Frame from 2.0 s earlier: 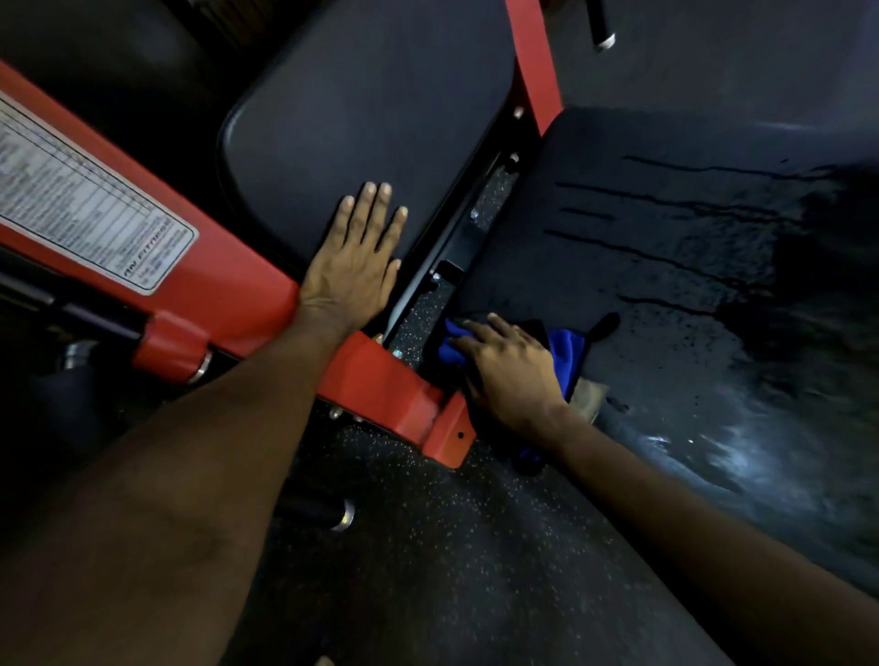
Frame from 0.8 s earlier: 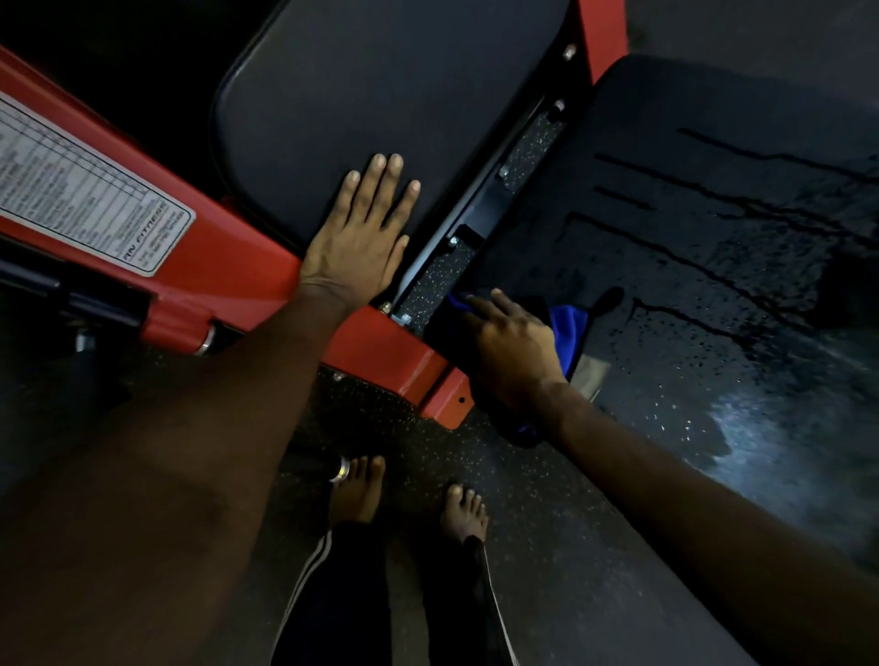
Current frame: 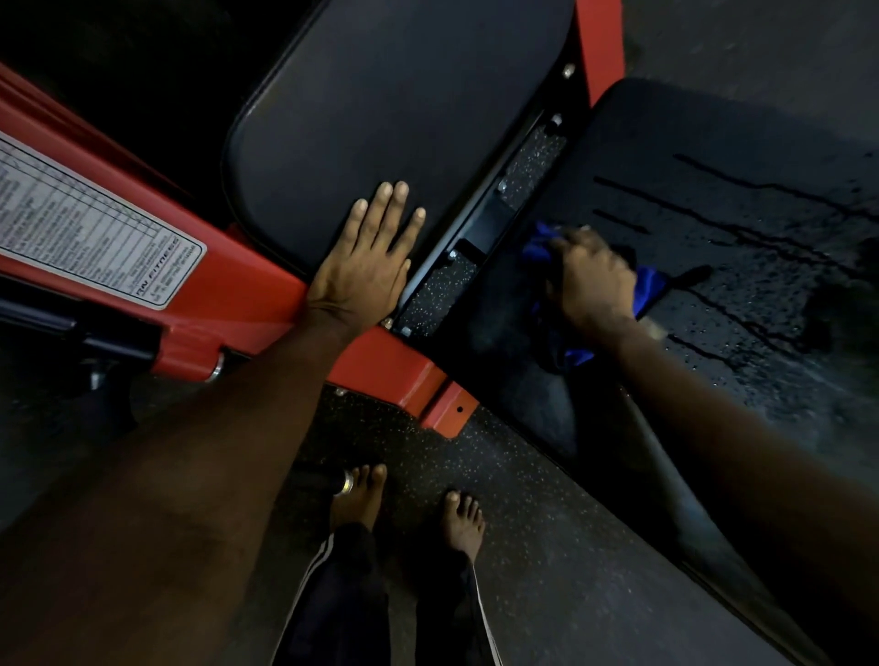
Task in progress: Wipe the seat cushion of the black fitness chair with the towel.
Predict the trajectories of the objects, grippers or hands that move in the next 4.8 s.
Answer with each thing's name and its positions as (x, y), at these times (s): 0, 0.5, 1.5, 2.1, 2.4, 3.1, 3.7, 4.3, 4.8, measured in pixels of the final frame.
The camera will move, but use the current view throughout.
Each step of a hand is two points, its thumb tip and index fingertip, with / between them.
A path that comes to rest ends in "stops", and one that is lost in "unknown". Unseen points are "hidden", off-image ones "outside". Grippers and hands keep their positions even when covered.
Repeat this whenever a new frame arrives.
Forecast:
blue and black towel: (591, 286) (561, 364) (642, 428) (669, 419) (728, 413) (711, 345) (718, 371) (767, 460) (721, 524)
left hand: (412, 258)/(421, 204) (413, 256)/(417, 201) (523, 326)/(487, 280) (522, 325)/(487, 280) (536, 347)/(506, 307) (548, 355)/(503, 305) stops
right hand: (550, 268)/(551, 236) (512, 358)/(508, 326) (589, 431)/(577, 389) (614, 403)/(602, 364) (673, 384)/(660, 349) (663, 317)/(661, 282) (667, 348)/(666, 305) (706, 434)/(707, 389) (658, 506)/(642, 462)

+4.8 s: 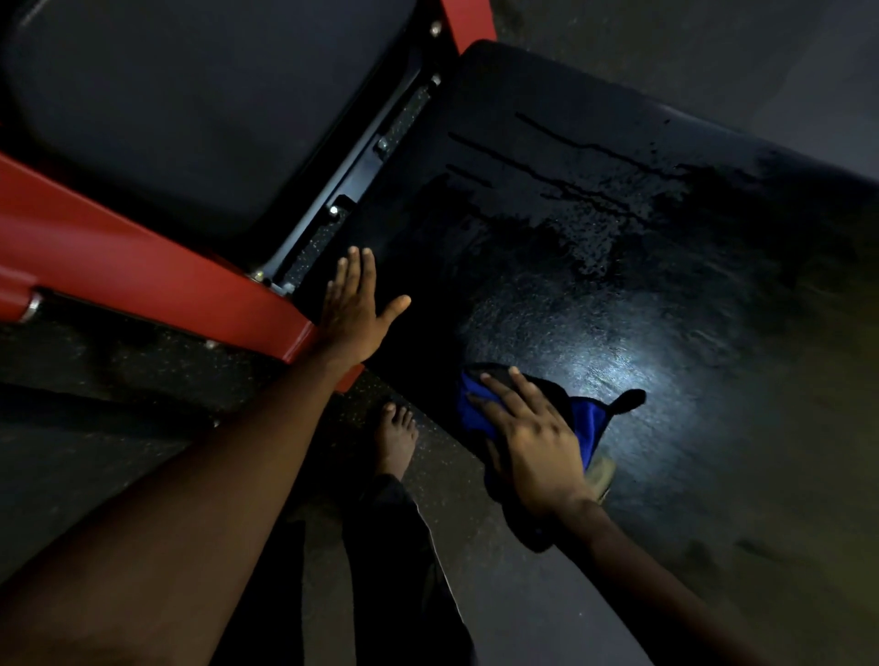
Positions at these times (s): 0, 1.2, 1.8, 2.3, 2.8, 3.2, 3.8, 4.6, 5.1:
blue and black towel: (533, 437) (568, 433) (535, 365) (466, 302) (425, 261) (421, 230) (416, 245) (479, 219) (502, 268)
left hand: (403, 298)/(363, 252) (429, 316)/(382, 268) (414, 309)/(354, 263) (403, 311)/(339, 262) (401, 314)/(328, 260) stops
right hand: (486, 427)/(476, 390) (519, 407)/(516, 373) (486, 324)/(487, 294) (422, 298)/(404, 267) (387, 253)/(376, 228) (372, 230)/(358, 205) (375, 246)/(356, 223) (439, 223)/(427, 192) (458, 263)/(443, 232)

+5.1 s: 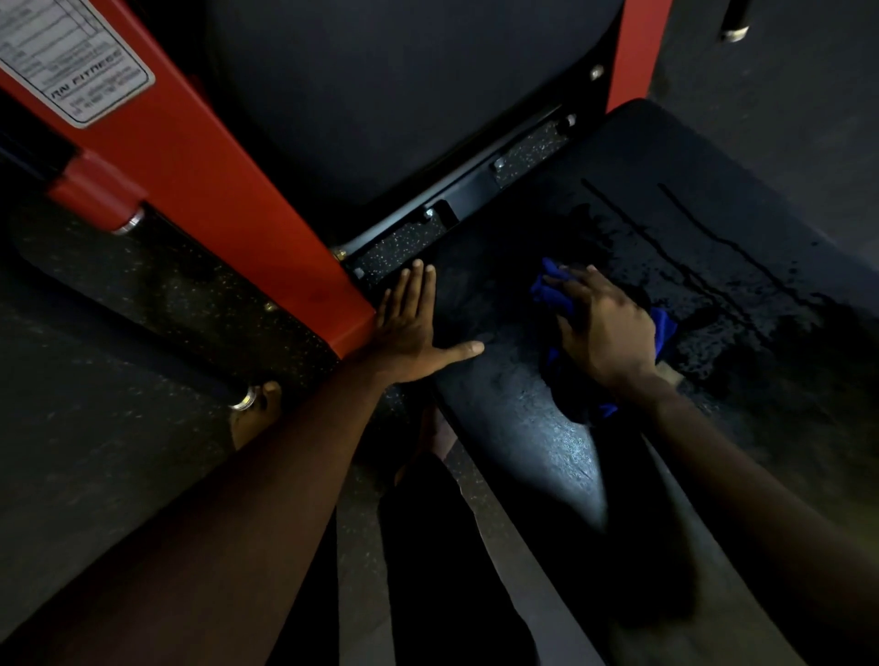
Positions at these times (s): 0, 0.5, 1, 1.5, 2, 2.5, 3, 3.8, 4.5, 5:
blue and black towel: (602, 336) (665, 366) (703, 387) (657, 349) (592, 298) (592, 289) (610, 271) (607, 214) (578, 260) (585, 251)
left hand: (481, 349)/(427, 265) (503, 305)/(452, 246) (518, 324)/(455, 248) stops
right hand: (556, 315)/(551, 278) (625, 341)/(628, 301) (659, 362)/(664, 319) (619, 314)/(621, 279) (548, 268)/(549, 232) (535, 258)/(536, 236) (569, 250)/(568, 212) (558, 185)/(562, 160) (533, 246)/(523, 225) (537, 239)/(530, 207)

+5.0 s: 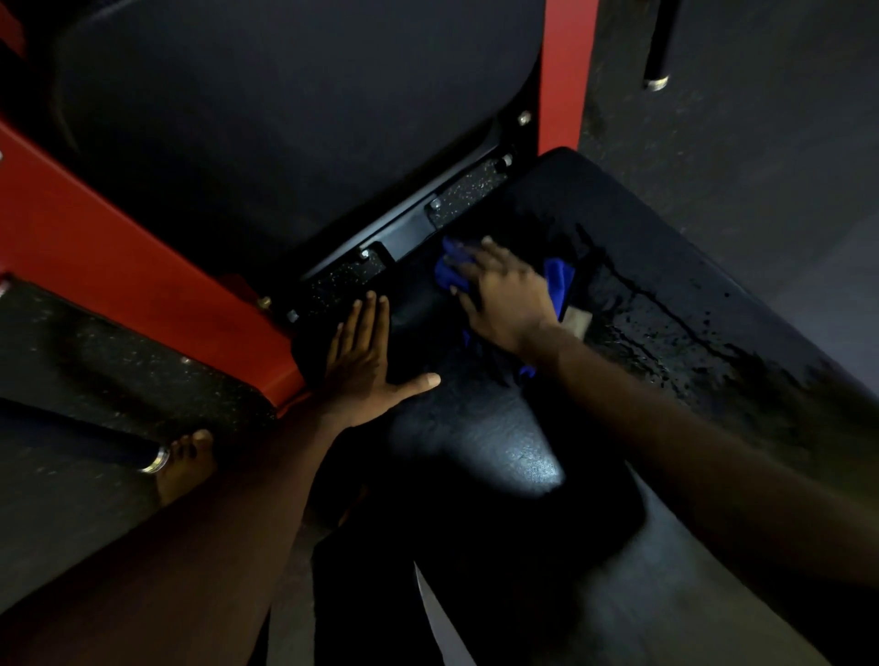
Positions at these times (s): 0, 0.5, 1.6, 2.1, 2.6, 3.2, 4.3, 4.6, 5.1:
blue and black towel: (508, 302) (553, 318) (589, 383) (561, 293) (538, 248) (588, 240) (571, 231) (576, 279) (592, 238)
left hand: (435, 379)/(377, 297) (440, 378)/(377, 295) (450, 297)/(423, 254) (453, 298)/(424, 257) (454, 299)/(424, 259) (457, 301)/(428, 256) (460, 304)/(442, 261) stops
right hand: (459, 291)/(454, 258) (500, 301)/(506, 275) (537, 351)/(538, 322) (516, 271)/(516, 246) (493, 221)/(494, 196) (535, 207)/(545, 183) (517, 187)/(540, 166) (527, 246)/(533, 217) (555, 200)/(561, 176)

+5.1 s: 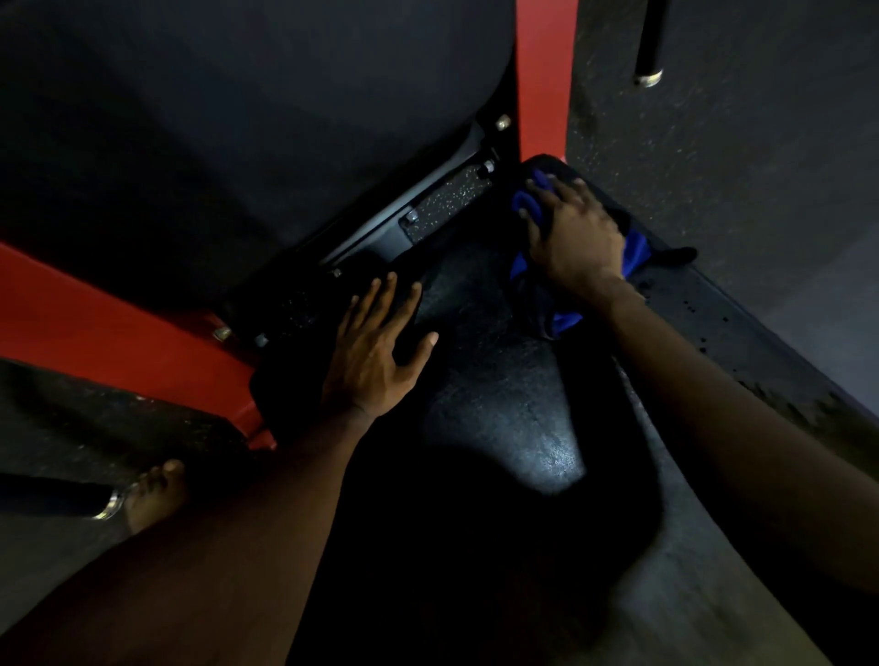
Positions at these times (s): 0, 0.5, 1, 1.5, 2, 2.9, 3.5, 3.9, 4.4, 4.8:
blue and black towel: (575, 255) (566, 273) (520, 259) (501, 291) (527, 346) (573, 451) (549, 314) (546, 371) (626, 439) (627, 461)
right hand: (533, 216)/(541, 188) (511, 236)/(519, 206) (461, 239)/(465, 214) (441, 264)/(443, 234) (463, 306)/(468, 275) (512, 408)/(514, 367) (488, 291)/(487, 257) (491, 344)/(488, 305) (568, 388)/(569, 346) (577, 416)/(577, 371)

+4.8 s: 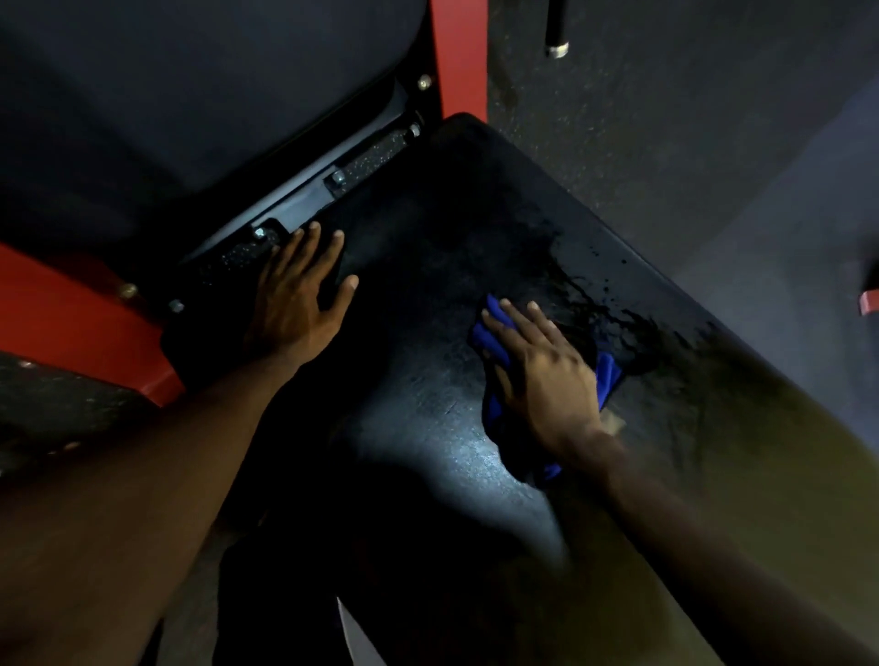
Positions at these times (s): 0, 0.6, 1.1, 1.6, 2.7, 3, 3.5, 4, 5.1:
blue and black towel: (543, 387) (603, 348) (610, 322) (611, 281) (639, 318) (649, 333) (684, 375) (685, 367) (703, 364)
left hand: (348, 274)/(332, 231) (419, 286)/(400, 240) (423, 287)/(403, 240) (422, 286)/(402, 240) (425, 288)/(404, 238) (425, 287)/(404, 239) (426, 288)/(405, 240) (554, 351)/(555, 298) (568, 375)/(576, 325)
right hand: (498, 350)/(497, 311) (562, 307)/(570, 275) (570, 277)/(576, 249) (563, 236)/(578, 215) (606, 260)/(613, 244) (624, 295)/(632, 271) (658, 320)/(669, 295) (673, 319)/(681, 298) (684, 308)/(690, 290)

